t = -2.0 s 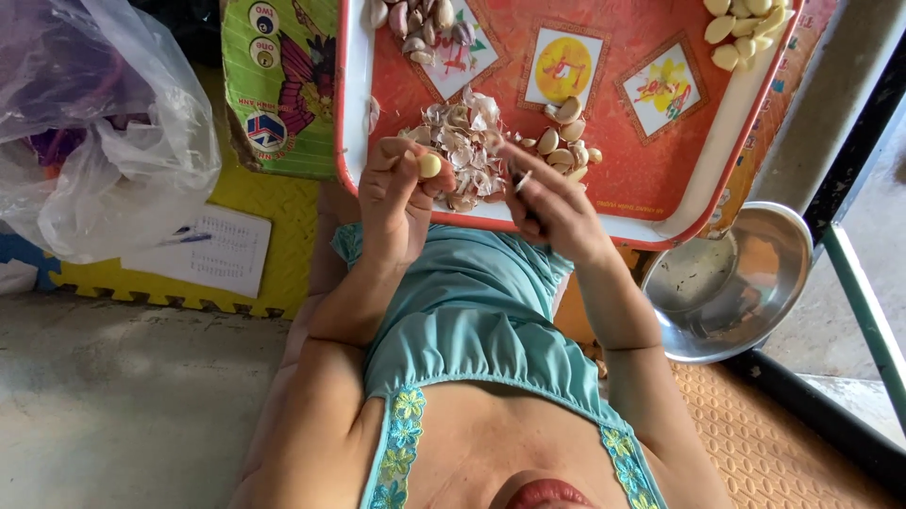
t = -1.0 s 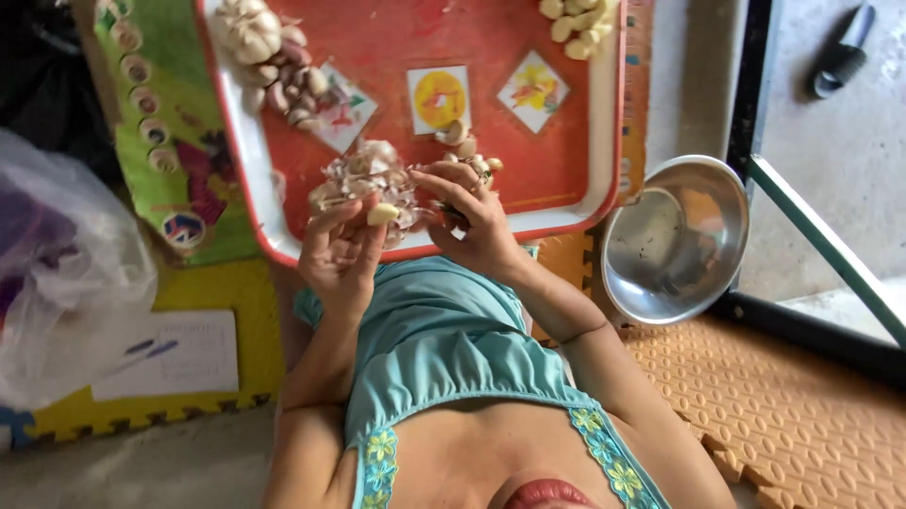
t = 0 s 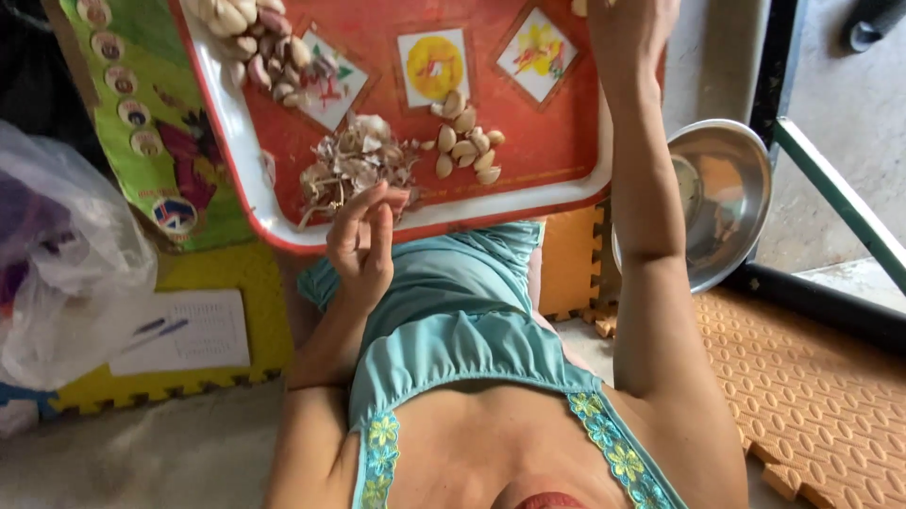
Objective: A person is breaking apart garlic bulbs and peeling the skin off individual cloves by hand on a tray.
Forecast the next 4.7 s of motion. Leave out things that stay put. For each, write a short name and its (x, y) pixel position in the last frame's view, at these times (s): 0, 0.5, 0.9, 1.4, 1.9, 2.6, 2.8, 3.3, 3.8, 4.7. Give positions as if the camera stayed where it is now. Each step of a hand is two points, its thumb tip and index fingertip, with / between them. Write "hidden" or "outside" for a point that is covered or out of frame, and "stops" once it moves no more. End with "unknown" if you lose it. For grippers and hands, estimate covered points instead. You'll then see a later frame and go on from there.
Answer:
small black-handled knife: (501, 161) (505, 136) (467, 199) (453, 168) (452, 156) (446, 165) (444, 167) (421, 238) (407, 235) (404, 220)
garlic clove: hidden hidden hidden (331, 214) (354, 226) (385, 242) (394, 246) (373, 224) (367, 227) (368, 211)
left hand: (389, 212)/(382, 184) (383, 211)/(384, 196) (419, 207)/(414, 191) (328, 235)/(329, 226) (623, 329)/(618, 313) (537, 298)/(545, 295) (392, 255)/(397, 233) (379, 231)/(360, 215) (376, 235)/(359, 225) (355, 214)/(351, 194)

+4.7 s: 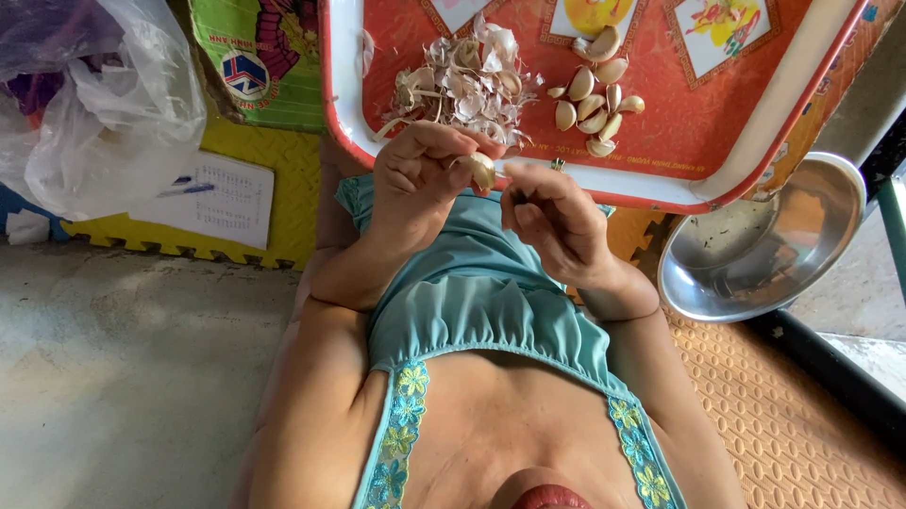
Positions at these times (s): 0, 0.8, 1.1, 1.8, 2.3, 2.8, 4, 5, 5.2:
small black-handled knife: (518, 195) (522, 197) (527, 197) (530, 207) (537, 204) (546, 200) (515, 202) (505, 193) (507, 194)
garlic clove: (481, 171) (482, 170) (479, 164) (482, 162) (474, 178) (464, 162) (475, 172) (470, 163) (466, 157)
left hand: (466, 170)/(468, 145) (472, 178)/(466, 159) (463, 154)/(462, 135) (478, 175)/(471, 147) (495, 208)/(466, 158) (465, 177)/(468, 151) (488, 191)/(467, 158) (476, 171)/(463, 149) (466, 166)/(461, 140)
right hand: (526, 208)/(509, 165) (522, 198)/(501, 160) (526, 204)/(501, 169) (512, 193)/(497, 158) (517, 186)/(500, 154) (531, 171)/(522, 131) (509, 192)/(489, 150) (514, 186)/(488, 157) (520, 186)/(496, 147)

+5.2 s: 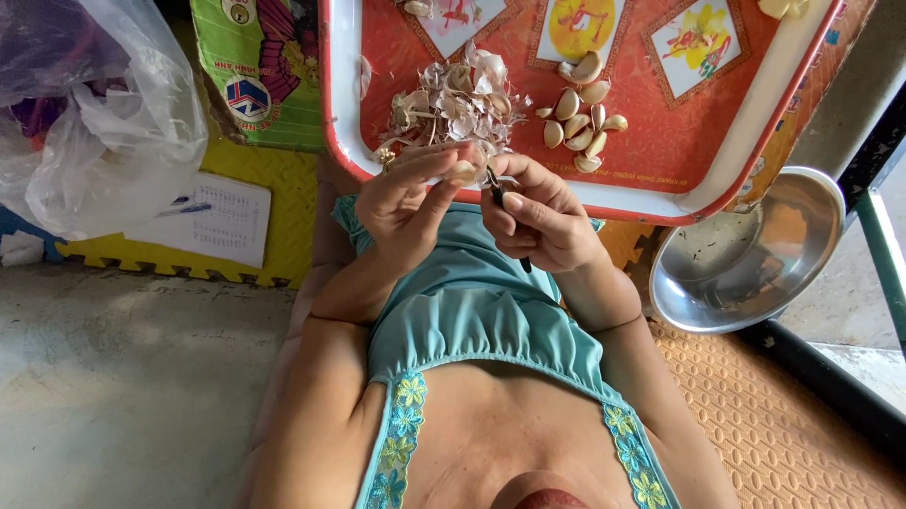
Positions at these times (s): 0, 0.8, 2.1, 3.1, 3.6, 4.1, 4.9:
small black-handled knife: (503, 206) hidden (527, 202) (541, 150) (509, 202) (514, 216) (513, 217)
garlic clove: (463, 171) (457, 162) (474, 174) (479, 184) (472, 164) (481, 182) (485, 189)
left hand: (463, 180)/(457, 155) (453, 162)/(461, 131) (467, 185)/(455, 142) (474, 197)/(477, 168) (468, 164)/(472, 140) (478, 194)/(475, 169) (487, 200)/(479, 181)
right hand: (515, 198)/(492, 162) (534, 164)/(523, 121) (506, 185)/(484, 155) (549, 165)/(534, 117) (520, 205)/(491, 158) (504, 213)/(491, 170) (501, 210)/(490, 173)

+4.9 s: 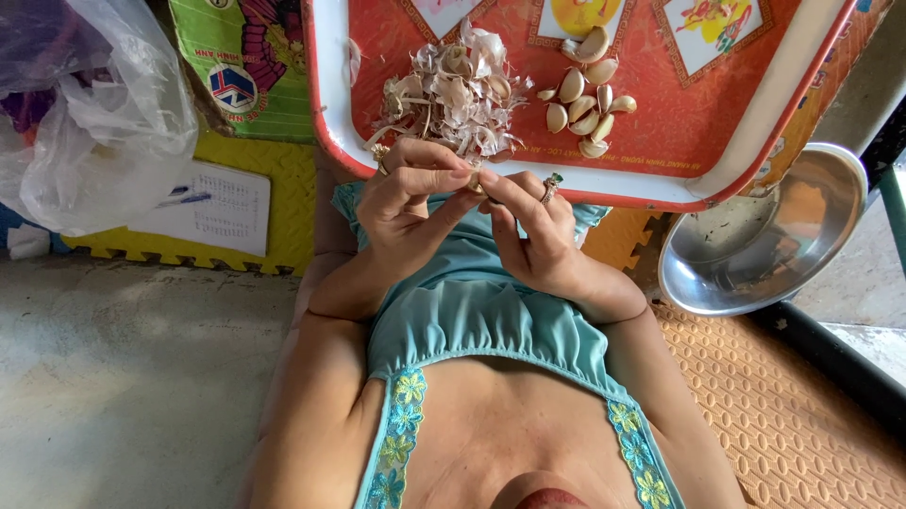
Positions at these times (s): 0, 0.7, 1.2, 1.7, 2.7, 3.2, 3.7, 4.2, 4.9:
small black-handled knife: (507, 212) (507, 211) (513, 191) (505, 208) (521, 184) (529, 172) (530, 195) (520, 200) (530, 173)
garlic clove: (477, 182) (477, 182) (464, 167) (448, 163) (467, 182) (457, 169) (460, 169) (470, 173) (467, 175)
left hand: (479, 194)/(471, 174) (484, 199)/(473, 178) (459, 174)/(448, 151) (443, 164)/(440, 142) (462, 177)/(464, 142) (463, 181)/(443, 149) (468, 181)/(446, 157) (475, 182)/(460, 162) (471, 183)/(457, 162)
right hand: (495, 205)/(482, 166) (495, 207)/(486, 167) (526, 194)/(506, 148) (498, 209)/(489, 149) (522, 183)/(501, 154) (498, 166)/(484, 135) (517, 197)/(498, 129) (507, 203)/(491, 165) (498, 165)/(498, 127)

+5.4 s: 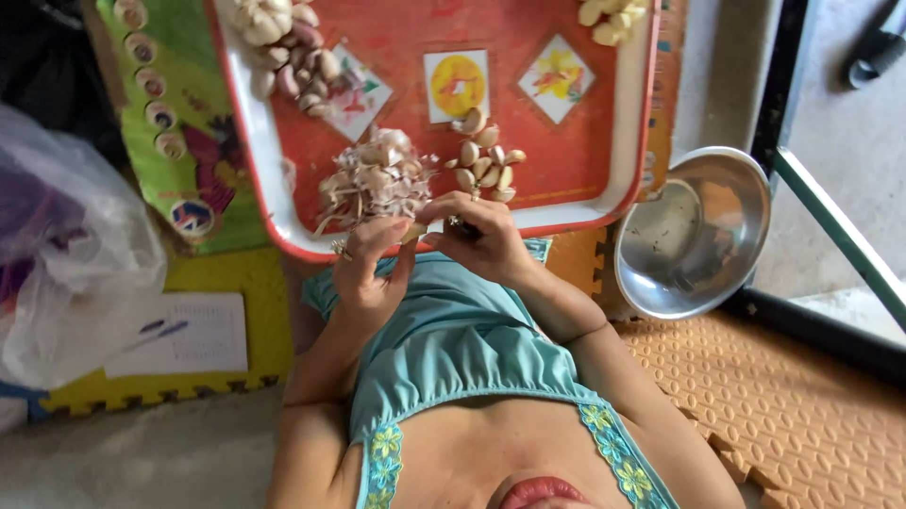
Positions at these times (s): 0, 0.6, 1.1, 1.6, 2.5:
small black-handled knife: (460, 228) outside (832, 172) (667, 191) (507, 202)
large unpeeled garlic clove: (473, 122) (473, 122) (473, 122) (461, 137) (433, 170)
left hand: (417, 233)/(405, 216) (435, 239)/(433, 217) (448, 230)/(450, 207) (478, 130)/(497, 105) (424, 190)/(430, 164)
right hand: (422, 237)/(421, 218) outside (803, 184)/(835, 162) (640, 184)/(648, 173) (505, 217)/(494, 173)

